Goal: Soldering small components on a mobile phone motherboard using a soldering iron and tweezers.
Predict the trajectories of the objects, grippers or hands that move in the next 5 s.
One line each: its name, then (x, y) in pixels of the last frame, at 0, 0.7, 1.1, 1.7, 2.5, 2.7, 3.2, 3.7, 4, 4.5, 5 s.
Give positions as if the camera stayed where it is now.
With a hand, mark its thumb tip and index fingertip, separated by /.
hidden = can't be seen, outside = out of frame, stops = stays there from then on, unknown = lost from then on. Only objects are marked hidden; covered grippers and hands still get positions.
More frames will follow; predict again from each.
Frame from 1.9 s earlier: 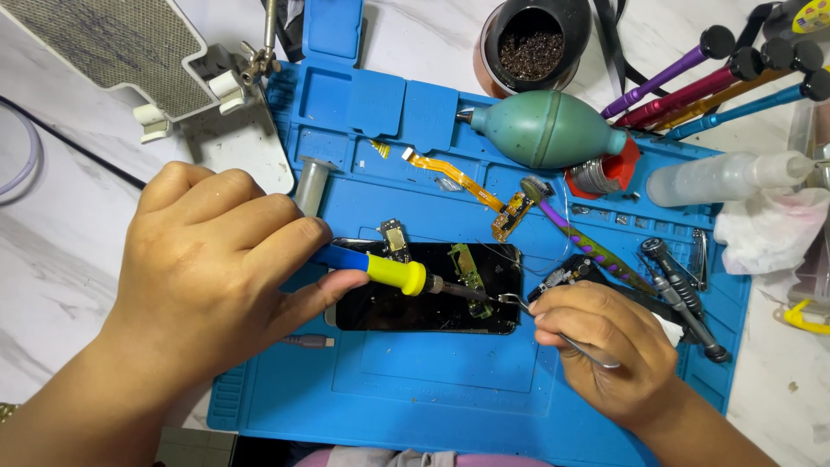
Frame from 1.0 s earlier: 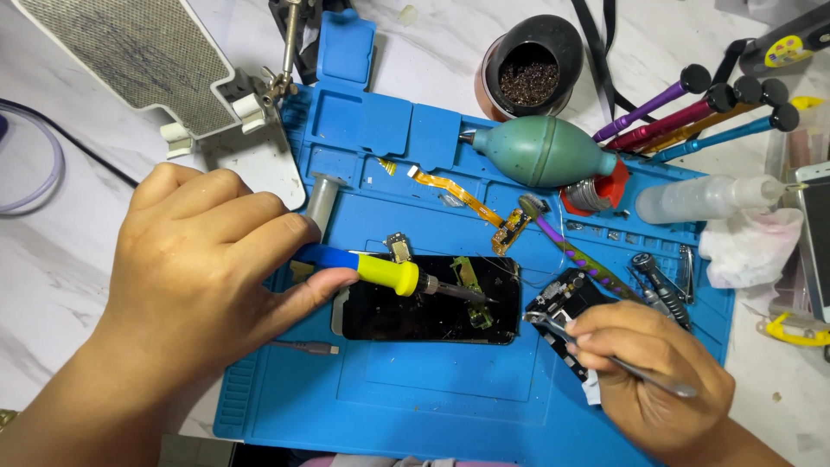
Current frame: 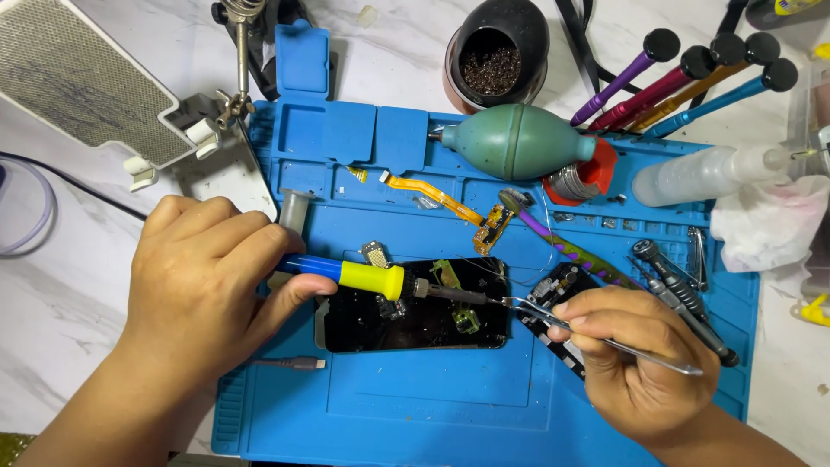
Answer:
blue and yellow soldering iron: (350, 274) (346, 277) (346, 278) (353, 284) (355, 289) (348, 289) (351, 291) (345, 286) (342, 287) (341, 285) (338, 279)
curved metal tweezers: (603, 341) (563, 339) (580, 330) (569, 344) (551, 346) (540, 363) (546, 365) (560, 359) (540, 363) (538, 365) (551, 345)
tiny metal phone component: (511, 302) (496, 318) (497, 316) (483, 310) (482, 314) (475, 319) (473, 319) (473, 319) (473, 319) (473, 319) (473, 303)
left hand: (335, 287)/(276, 265) (329, 289)/(273, 264) (332, 286)/(273, 269) (343, 292)/(291, 267) (344, 295)/(291, 270) (338, 294)/(276, 275) (341, 296)/(281, 275) (334, 292)/(270, 275) (331, 291)/(264, 278) (331, 291)/(265, 275) (329, 284)/(263, 267)
right hand: (578, 330)/(579, 322) (544, 336)/(540, 327) (558, 329)/(554, 321) (544, 337)/(546, 325) (530, 343)/(531, 331) (520, 357)/(520, 348) (526, 361)/(526, 349) (534, 357)/(534, 342) (520, 358)/(521, 346) (518, 360)/(519, 351) (529, 342)/(530, 327)

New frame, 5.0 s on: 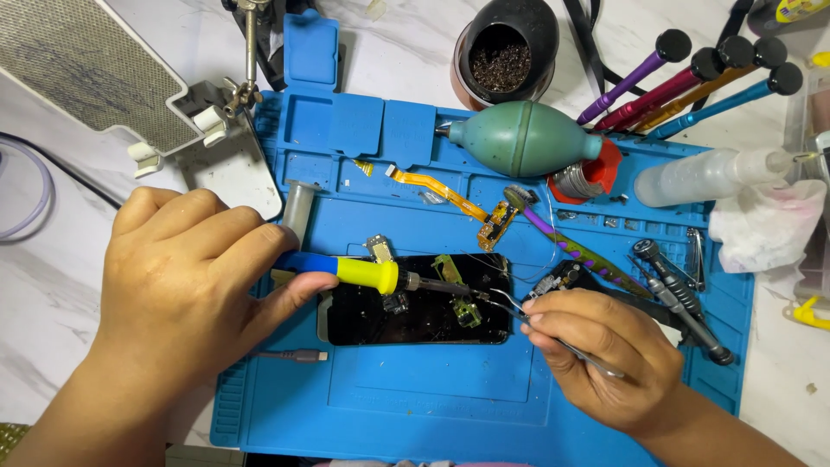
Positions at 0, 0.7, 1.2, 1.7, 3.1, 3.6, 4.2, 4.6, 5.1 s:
curved metal tweezers: (558, 339) (544, 338) (542, 342) (569, 325) (579, 351) (611, 375) (624, 388) (592, 348) (572, 331)
tiny metal phone component: (481, 296) (486, 307) (486, 307) (486, 307) (494, 315) (506, 327) (501, 309) stops
left hand: (338, 274)/(271, 257) (339, 276)/(270, 260) (339, 276)/(270, 259) (337, 276)/(268, 259) (344, 287)/(290, 263) (335, 290)/(285, 265) (334, 291)/(287, 265) (333, 282)/(280, 261) (342, 281)/(285, 261)
right hand: (535, 335)/(536, 321) (521, 335)/(524, 320) (522, 342)/(524, 327) (548, 327)/(549, 318) (550, 346)/(556, 336) (580, 369)/(582, 355) (592, 381)/(593, 366) (559, 346)/(565, 333) (543, 331)/(547, 321)

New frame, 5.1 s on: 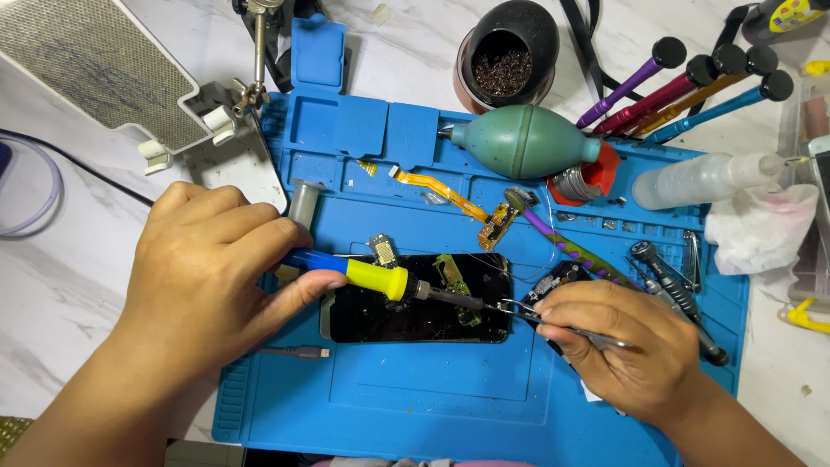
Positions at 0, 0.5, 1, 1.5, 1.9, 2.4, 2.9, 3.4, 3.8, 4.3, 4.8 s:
curved metal tweezers: (571, 328) (567, 315) (554, 328) (565, 335) (605, 354) (620, 360) (646, 371) (647, 376) (647, 376) (644, 382) (636, 392)
tiny metal phone component: (503, 306) (503, 306) (503, 306) (495, 306) (509, 314) (515, 319) (526, 329) stops
right hand: (542, 329)/(547, 319) (546, 320)/(550, 308) (532, 332)/(535, 321) (537, 332)/(542, 323) (572, 345)/(575, 337) (591, 352)/(597, 342) (614, 360)/(617, 351) (612, 370)/(619, 358) (612, 369)/(620, 357) (607, 372)/(614, 363) (597, 375)/(609, 375)

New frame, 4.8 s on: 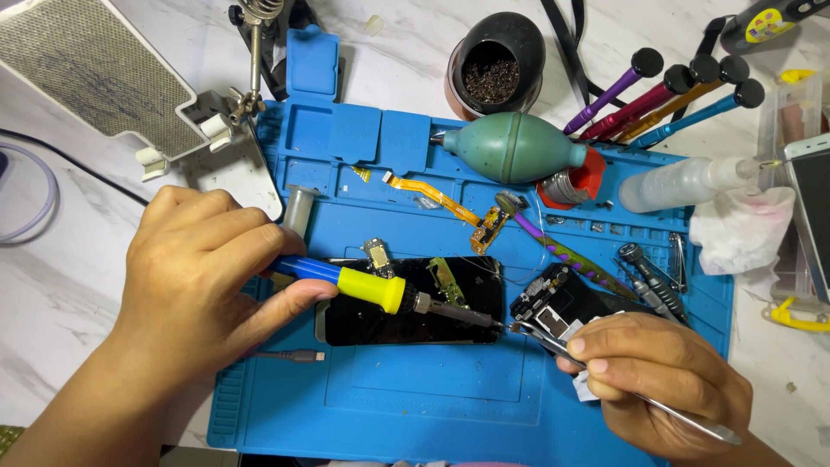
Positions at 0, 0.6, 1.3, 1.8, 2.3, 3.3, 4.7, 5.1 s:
curved metal tweezers: (625, 387) (623, 388) (612, 392) (597, 396) (597, 396) (598, 397) (574, 386) (595, 386)
tiny metal phone component: (515, 327) (513, 328) (513, 325) (509, 321) (509, 321) (510, 321) (503, 314) (510, 320)
left hand: (334, 288)/(292, 256) (336, 286)/(291, 254) (337, 289)/(288, 253) (339, 291)/(286, 254) (339, 292)/(289, 254) (339, 292)/(288, 254) (351, 298)/(295, 265) (350, 290)/(300, 258)
right hand: (588, 372)/(599, 371) (586, 376)/(597, 372) (570, 385)/(582, 371) (555, 386)/(567, 374) (555, 387)/(566, 372) (558, 383)/(569, 374) (543, 368)/(550, 362) (559, 373)/(568, 365)

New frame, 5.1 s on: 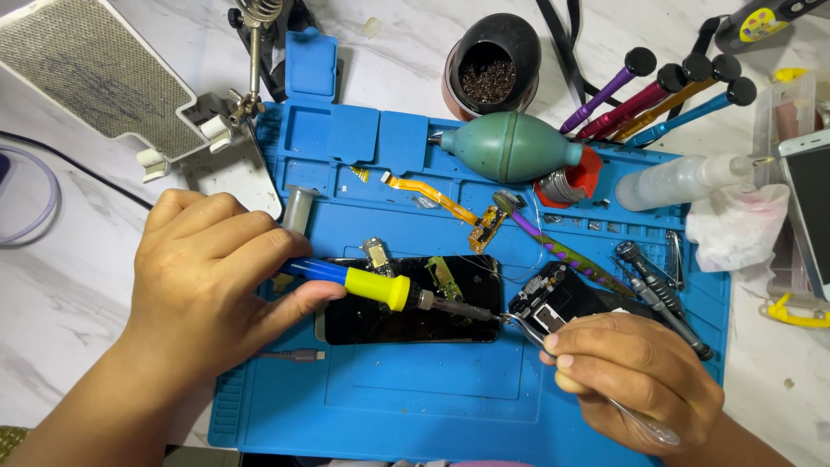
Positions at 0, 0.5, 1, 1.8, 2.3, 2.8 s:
curved metal tweezers: (590, 383) (583, 383) (577, 385) (577, 392) stops

